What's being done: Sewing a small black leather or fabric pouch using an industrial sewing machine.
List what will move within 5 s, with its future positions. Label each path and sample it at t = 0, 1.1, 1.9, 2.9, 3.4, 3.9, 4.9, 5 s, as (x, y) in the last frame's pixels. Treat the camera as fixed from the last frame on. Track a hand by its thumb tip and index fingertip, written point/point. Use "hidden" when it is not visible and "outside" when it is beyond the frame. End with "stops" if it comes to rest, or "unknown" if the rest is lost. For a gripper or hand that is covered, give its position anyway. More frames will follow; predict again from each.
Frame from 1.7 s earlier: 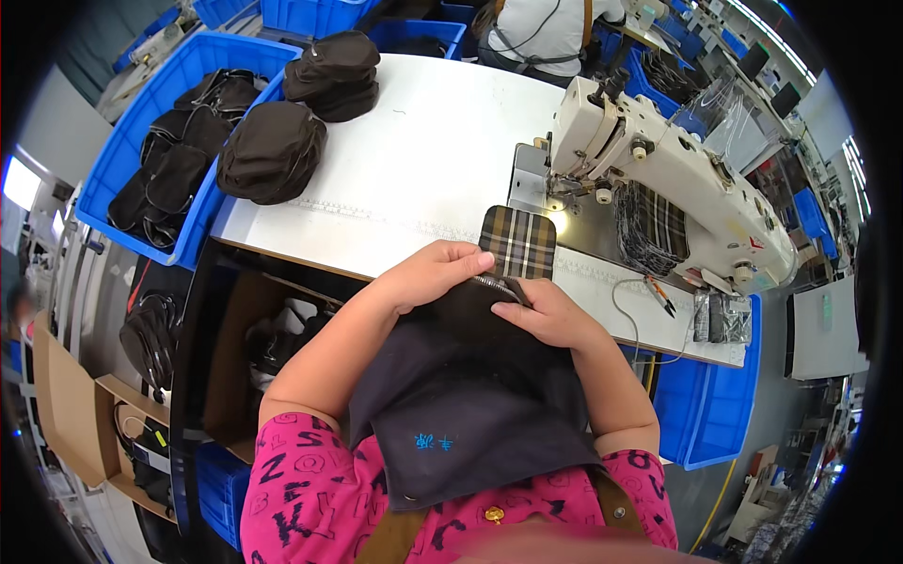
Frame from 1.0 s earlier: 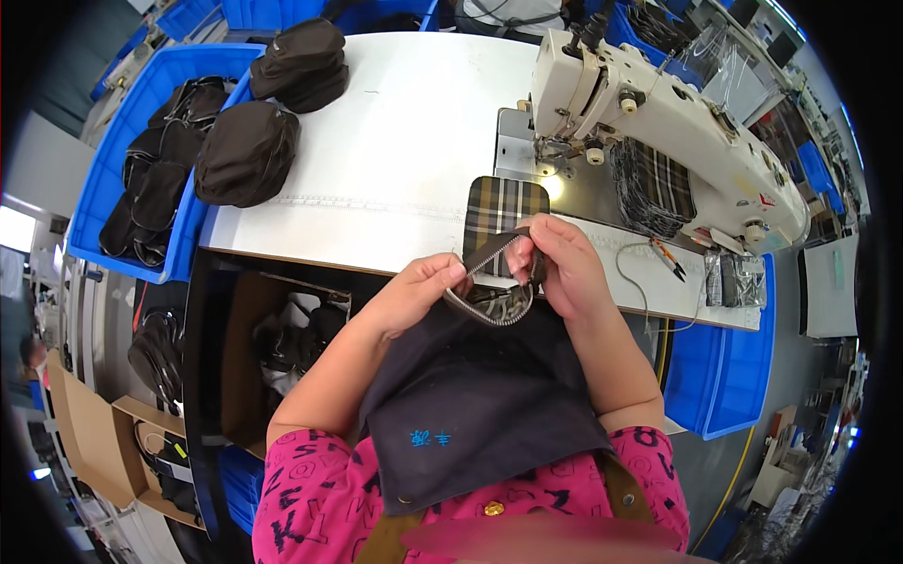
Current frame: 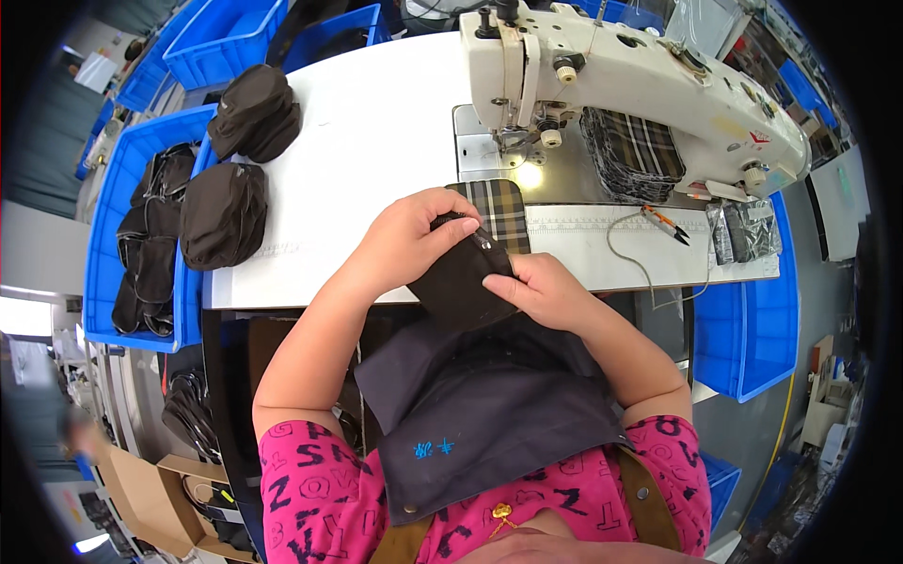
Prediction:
black zippered fabric pouch: (463, 275) (447, 242) (459, 235) (467, 240) (457, 237) (462, 235) stops
plaid fabric panel: (497, 211) (493, 221) (496, 191) hidden hidden hidden hidden hidden
left hand: (467, 233)/(472, 222) (474, 194)/(472, 193) (473, 195)/(476, 184) (492, 178)/(480, 175) (484, 180)/(479, 170) (486, 180)/(480, 164) stops
right hand: (486, 283)/(491, 287) (510, 237)/(501, 216) (509, 241)/(502, 231) (522, 255)/(517, 238) (513, 257)/(509, 235) (522, 262)/(515, 243) (526, 256)/(522, 241) (526, 253)/(520, 237)

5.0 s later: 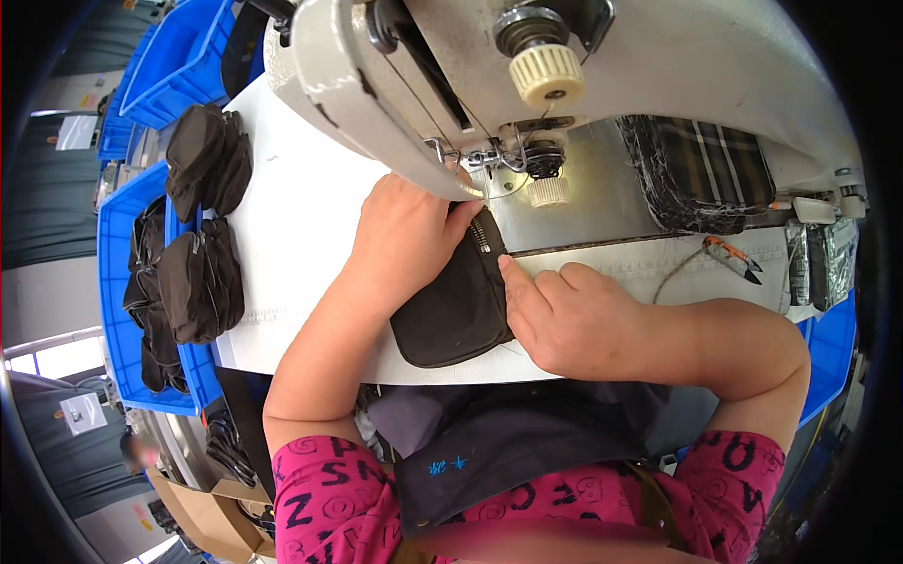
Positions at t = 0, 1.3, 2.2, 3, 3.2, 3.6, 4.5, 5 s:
black zippered fabric pouch: (454, 298) (426, 188) (411, 162) (413, 145) (406, 143) (411, 137) stops
left hand: (470, 203)/(455, 179) (478, 259)/(491, 210) (469, 226)/(480, 186) (478, 213)/(477, 186) (479, 204)/(474, 177) (469, 189)/(453, 175) (463, 186)/(472, 162) (466, 190)/(469, 162)
right hand: (539, 310)/(529, 289) (538, 252)/(529, 239) (517, 246)/(506, 209) (508, 251)/(498, 220) (508, 239)/(498, 206) (515, 223)/(505, 198) (512, 179)/(514, 175) (518, 189)/(513, 182)

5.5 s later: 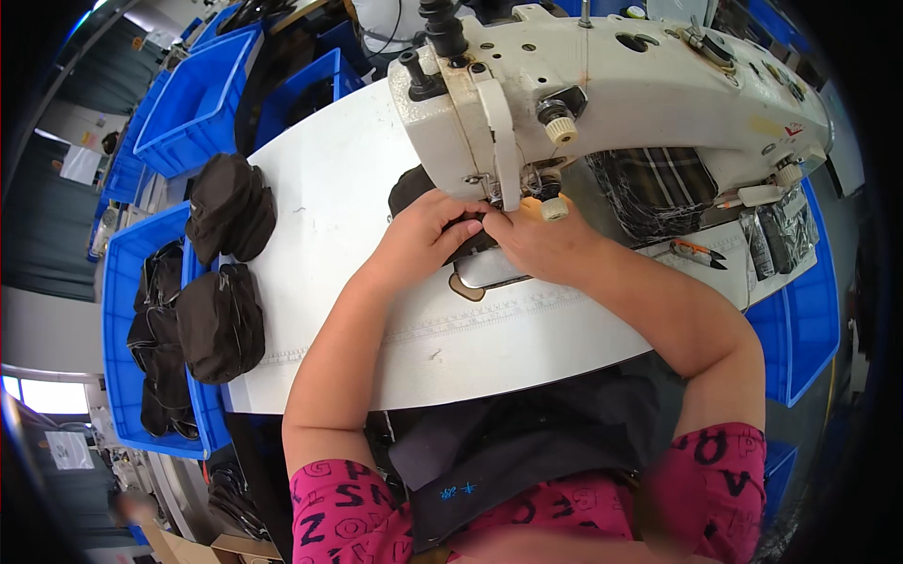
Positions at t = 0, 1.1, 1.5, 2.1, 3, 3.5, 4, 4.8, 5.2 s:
black zippered fabric pouch: (429, 197) (423, 211) (411, 207) (411, 204) (409, 207) (421, 223) (421, 230) stops
left hand: (476, 228)/(482, 213) (477, 240)/(480, 228) (477, 229)/(478, 217) (475, 229)/(480, 215) (474, 223)/(482, 213) (466, 267)/(472, 231) (456, 271)/(488, 232) (484, 251)/(487, 232) (491, 250)/(489, 230)
right hand: (510, 230)/(497, 218) (526, 277)/(522, 266) (529, 266)/(503, 242) (525, 263)/(488, 243) (524, 261)/(491, 238) (525, 264)/(506, 244) (528, 271)/(514, 256) stops

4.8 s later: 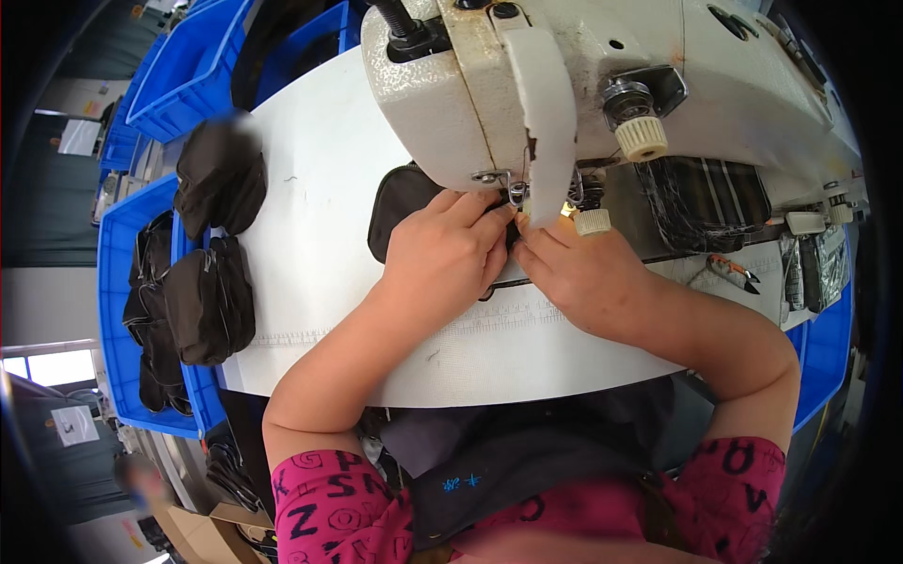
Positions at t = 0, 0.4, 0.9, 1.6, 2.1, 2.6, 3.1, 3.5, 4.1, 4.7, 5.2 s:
black zippered fabric pouch: (420, 209) (419, 215) (443, 229) (431, 222) (427, 222) (436, 228) (430, 229) (430, 220) (426, 215) (422, 205) (419, 201)
left hand: (498, 240)/(503, 217) (506, 239)/(505, 215) (498, 285)/(508, 220) (491, 255)/(511, 227) (509, 239)/(506, 226) (504, 270)/(524, 244) (506, 274)/(526, 245) (506, 257)/(519, 235) (506, 250)/(515, 229) (503, 240)/(513, 215) (497, 235)/(509, 213)
right hand: (545, 274)/(528, 252) (548, 269)/(532, 247) (558, 257)/(539, 232) (538, 297)/(534, 281) (537, 297)/(536, 280) (551, 314)/(550, 298) (553, 316)/(553, 302) (548, 300)/(542, 281) (547, 293)/(541, 274) (547, 282)/(530, 251) (545, 285)/(524, 252)

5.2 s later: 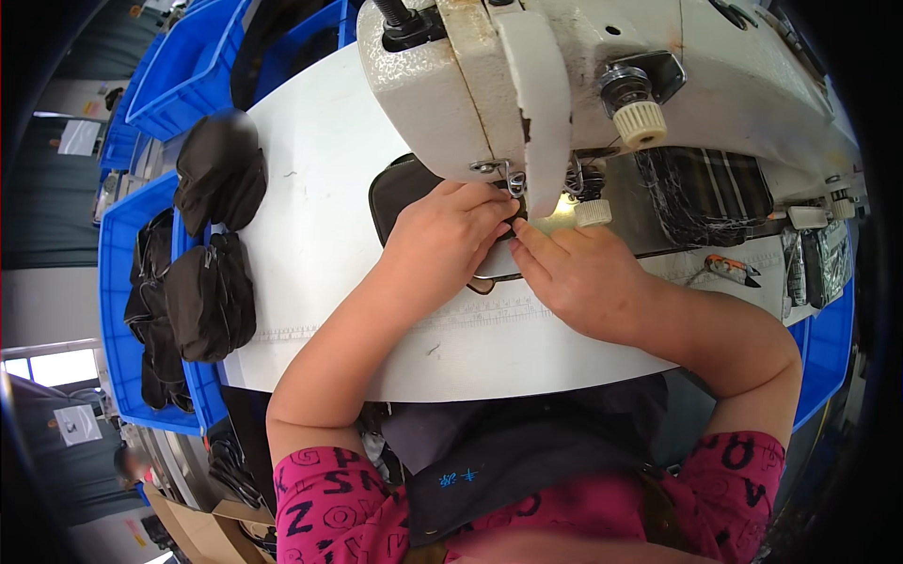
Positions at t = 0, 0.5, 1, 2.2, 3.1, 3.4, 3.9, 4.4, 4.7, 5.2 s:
black zippered fabric pouch: (419, 195) (432, 185) (439, 169) (429, 181) (427, 173) (418, 172) (416, 186) (411, 187) stops
left hand: (498, 229)/(509, 206) (491, 195)/(487, 188) (502, 192)/(486, 193) (506, 203)/(501, 181) (499, 201)/(504, 187) (490, 208)/(490, 193) (494, 213)/(496, 199) (500, 209)/(495, 198) (499, 204)/(492, 189) (496, 206)/(502, 190)
right hand: (546, 279)/(524, 245) (541, 240)/(531, 220) (531, 211)/(524, 196) (533, 196)/(531, 192) (538, 209)/(532, 206) (547, 250)/(528, 225) (544, 268)/(518, 234) (549, 262)/(518, 227) (547, 252)/(522, 219) (547, 254)/(511, 217)

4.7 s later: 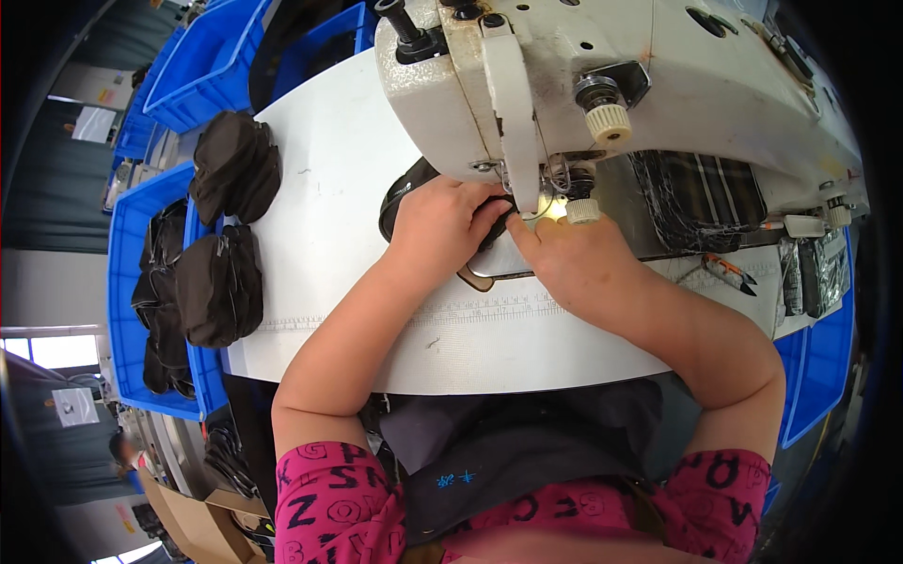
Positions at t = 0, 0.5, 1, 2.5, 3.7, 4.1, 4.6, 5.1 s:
black zippered fabric pouch: (419, 186) (418, 184) (415, 184) (442, 212) (458, 234) (462, 236) (463, 213) (463, 212)
left hand: (503, 207)/(497, 193) (500, 209)/(506, 195) (495, 206)/(501, 194) (501, 247)/(515, 219) (509, 234)/(509, 212) (514, 237)/(507, 210) (470, 246)/(485, 208) (466, 228)/(486, 209)
right hand: (547, 255)/(524, 222) (547, 257)/(514, 221) (545, 255)/(507, 219) (540, 280)/(531, 265) (549, 277)/(534, 252) (552, 263)/(538, 243) (536, 288)/(529, 265) (532, 283)/(521, 265)

